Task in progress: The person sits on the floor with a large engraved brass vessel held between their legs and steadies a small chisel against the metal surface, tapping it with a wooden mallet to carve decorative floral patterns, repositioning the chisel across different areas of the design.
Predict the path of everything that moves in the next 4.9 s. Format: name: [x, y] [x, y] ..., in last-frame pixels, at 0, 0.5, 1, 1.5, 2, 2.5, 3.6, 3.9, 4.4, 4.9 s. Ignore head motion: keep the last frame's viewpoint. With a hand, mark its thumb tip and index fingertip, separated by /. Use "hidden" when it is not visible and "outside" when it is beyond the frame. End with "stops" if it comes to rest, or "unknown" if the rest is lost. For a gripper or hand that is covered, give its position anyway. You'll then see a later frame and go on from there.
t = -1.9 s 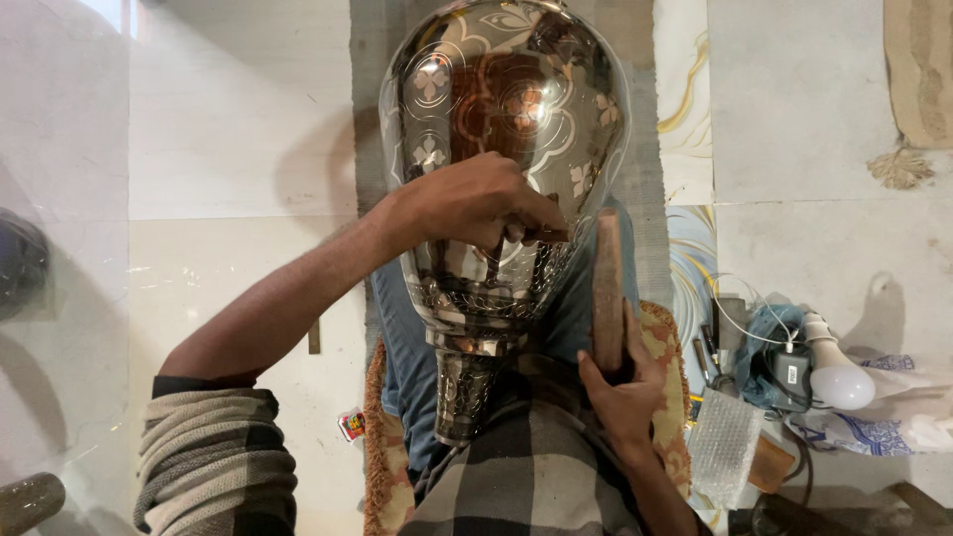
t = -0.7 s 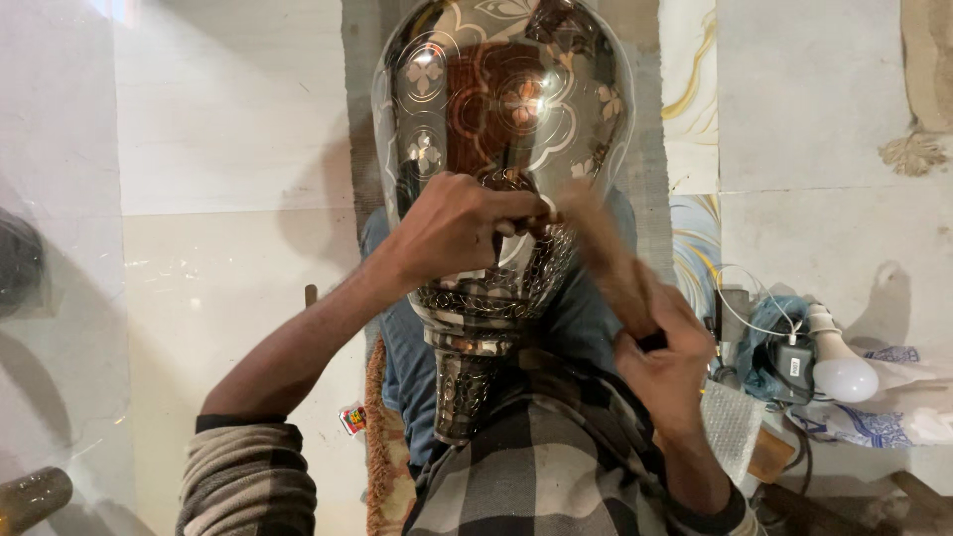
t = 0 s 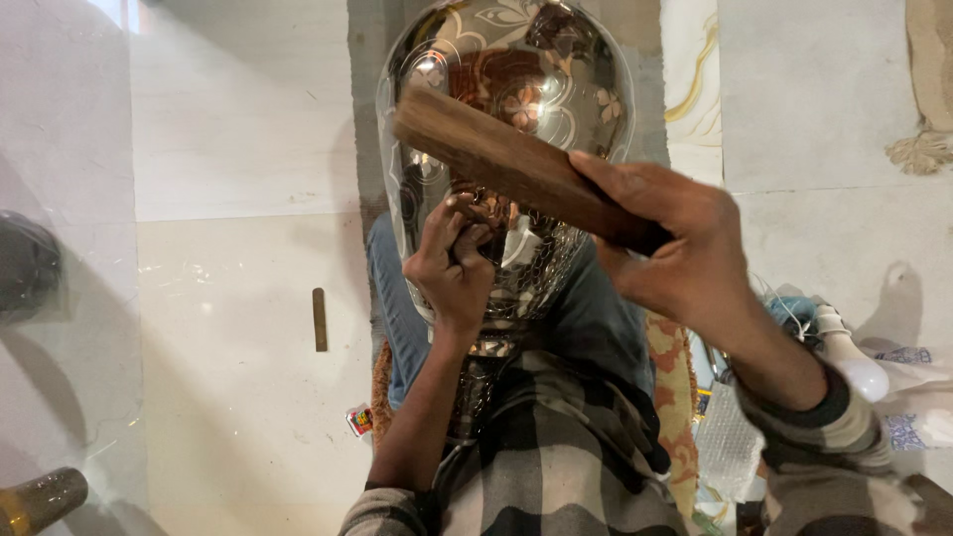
wooden mallet stick: [539, 174] [539, 126] [600, 210] [606, 308] [619, 327] [616, 312] [610, 238] [569, 203] [568, 168] [630, 214]
small metal chisel: [474, 205] [493, 186] [526, 210] [548, 247] [548, 260] [560, 233] [500, 203] [470, 215] [480, 206] [502, 200]
left hand: [456, 230]/[454, 191] [467, 213]/[485, 179] [498, 225]/[534, 201] [516, 239]/[557, 243] [530, 243]/[548, 260] [517, 225]/[570, 225] [479, 216]/[494, 189] [462, 233]/[457, 201] [472, 225]/[485, 206] [481, 241]/[507, 192]
right hand: [607, 234]/[572, 153] [622, 206]/[553, 117] [639, 276]/[638, 194] [598, 351]/[626, 311] [601, 351]/[631, 332] [584, 356]/[624, 312] [634, 305]/[638, 226] [611, 268]/[600, 193] [619, 195]/[539, 134] [676, 256]/[659, 173]

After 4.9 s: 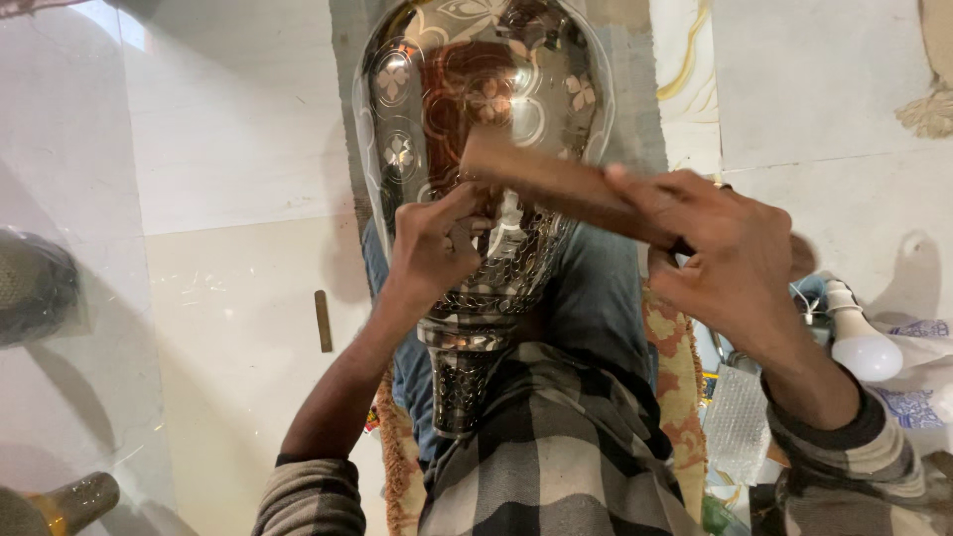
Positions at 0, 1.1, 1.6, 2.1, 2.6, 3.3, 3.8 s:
wooden mallet stick: [610, 201] [597, 301] [593, 297] [590, 298] [623, 298] [594, 186] [550, 170]
small metal chisel: [485, 194] [532, 242] [530, 216] [540, 225] [539, 233] [470, 212] [456, 217]
left hand: [468, 235]/[490, 185] [498, 238]/[534, 239] [504, 222]/[547, 209] [504, 217]/[556, 216] [488, 221]/[547, 221] [456, 219]/[456, 191] [455, 229]/[448, 203]
right hand: [661, 242]/[637, 158] [597, 338]/[623, 312] [584, 356]/[614, 307] [575, 351]/[602, 302] [606, 329]/[640, 297] [648, 255]/[628, 173] [595, 216]/[509, 147]

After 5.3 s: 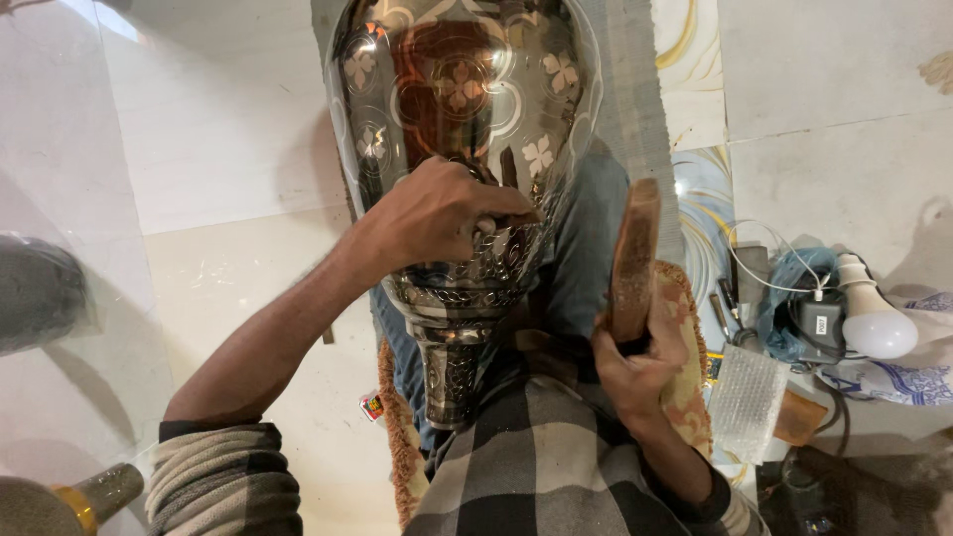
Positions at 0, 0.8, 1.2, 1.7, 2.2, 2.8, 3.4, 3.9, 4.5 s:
wooden mallet stick: [634, 268] [606, 277] [663, 235] [623, 248] [595, 205] [616, 256] [482, 158] [511, 108] [558, 122]
small metal chisel: [518, 220] [505, 178] [517, 186] [527, 198] [493, 186] [391, 209] [423, 193] [441, 175] [421, 193]
left hand: [475, 227]/[531, 209] [467, 191]/[512, 167] [471, 205]/[529, 166] [473, 209]/[536, 184] [467, 214]/[501, 165] [418, 213]/[395, 191] [426, 212]/[415, 174] [433, 198]/[432, 170] [427, 206]/[420, 182]
right hand: [603, 329]/[629, 272] [596, 334]/[625, 278] [613, 304]/[646, 244] [614, 314]/[636, 252] [646, 263]/[648, 175] [589, 320]/[611, 268] [567, 217]/[511, 132] [620, 146]/[506, 91] [614, 155]/[520, 85]

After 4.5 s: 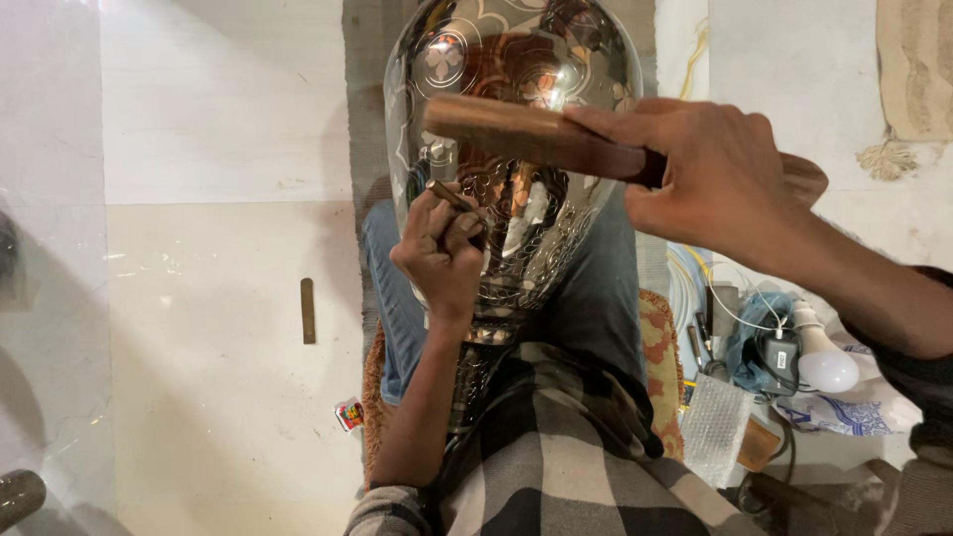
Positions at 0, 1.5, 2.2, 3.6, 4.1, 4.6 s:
wooden mallet stick: [603, 149] [616, 228] [630, 178] [617, 137] [618, 146] [626, 254]
small metal chisel: [453, 198] [516, 202] [490, 194] [470, 218] [505, 198] [527, 219]
left hand: [455, 211]/[455, 187] [487, 225]/[522, 196] [473, 206]/[496, 184] [462, 230]/[473, 201] [480, 219]/[506, 191] [494, 232]/[536, 219]
right hand: [648, 185]/[574, 112] [656, 285]/[655, 213] [667, 224]/[633, 144] [601, 176]/[519, 129] [670, 227]/[627, 146] [657, 306]/[658, 238]

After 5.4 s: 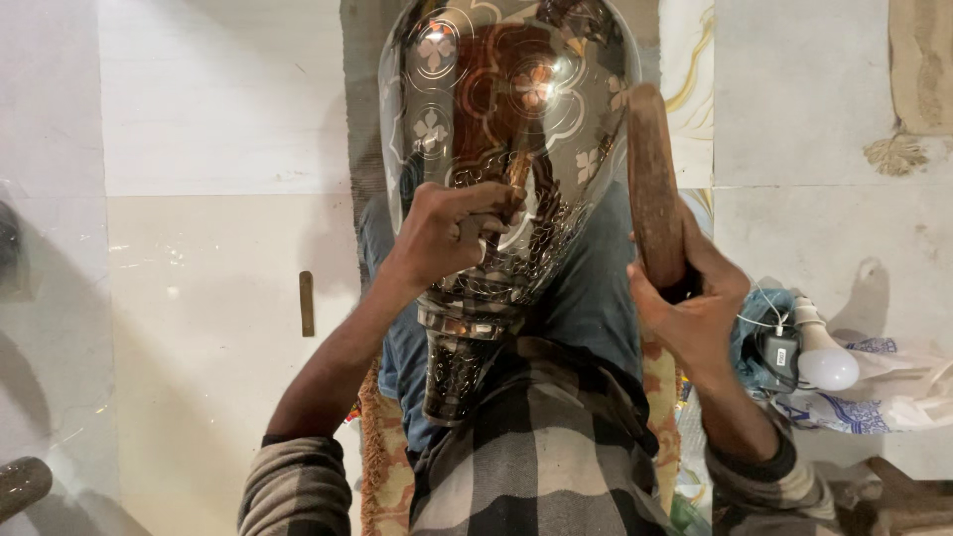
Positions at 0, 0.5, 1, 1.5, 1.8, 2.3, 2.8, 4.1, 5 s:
wooden mallet stick: [655, 201] [644, 170] [581, 154] [584, 147] [552, 148] [631, 207] [628, 230] [536, 203] [615, 179]
small metal chisel: [508, 203] [475, 220] [461, 209] [473, 220] [472, 208] [495, 215] [527, 208] [462, 216] [503, 199]
left hand: [474, 214]/[514, 195] [468, 225]/[472, 201] [460, 222]/[465, 199] [462, 229]/[469, 200] [460, 231]/[477, 204] [477, 215]/[498, 188] [489, 234]/[522, 207] [466, 224]/[457, 199] [490, 219]/[509, 196]
right hand: [635, 275]/[655, 206] [648, 194]/[559, 130] [616, 187]/[527, 120] [585, 190]/[478, 141] [588, 197]/[502, 122] [658, 233]/[604, 163] [644, 287]/[657, 214] [573, 266]/[573, 187] [658, 236]/[643, 142]

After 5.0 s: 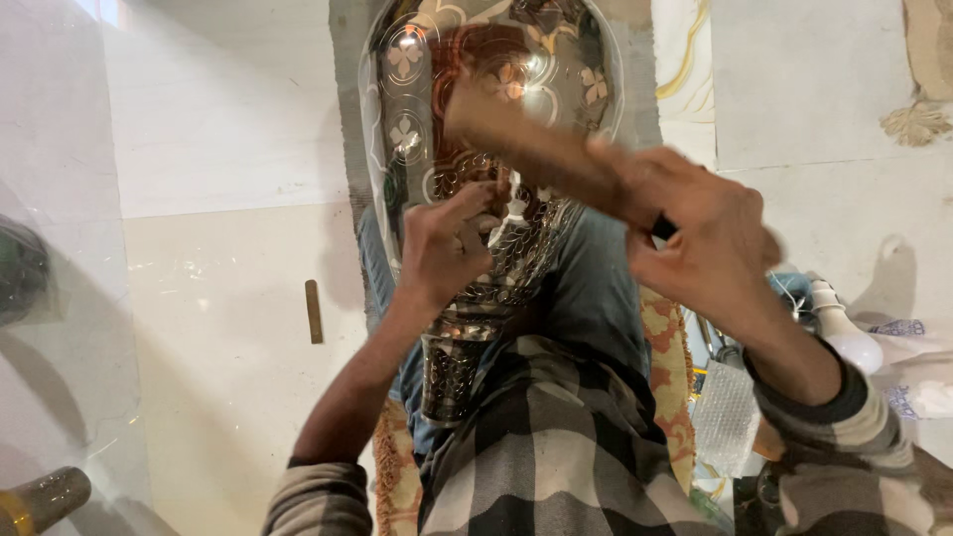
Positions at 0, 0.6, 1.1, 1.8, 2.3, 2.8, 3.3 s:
wooden mallet stick: [596, 171] [605, 281] [604, 304] [578, 300] [590, 292] [570, 212] [652, 192]
small metal chisel: [493, 198] [531, 226] [536, 225] [531, 246] [523, 216] [483, 199] [479, 212]
left hand: [481, 219]/[497, 195] [493, 237]/[548, 222] [494, 225]/[549, 220] [503, 224]/[549, 243] [474, 216]/[533, 208] [464, 204]/[473, 179] [463, 214]/[484, 182]
right hand: [644, 227]/[620, 132] [618, 342]/[644, 286] [586, 346]/[623, 302] [584, 333]/[624, 301] [580, 342]/[608, 291] [584, 283]/[597, 209] [660, 208]/[608, 132]

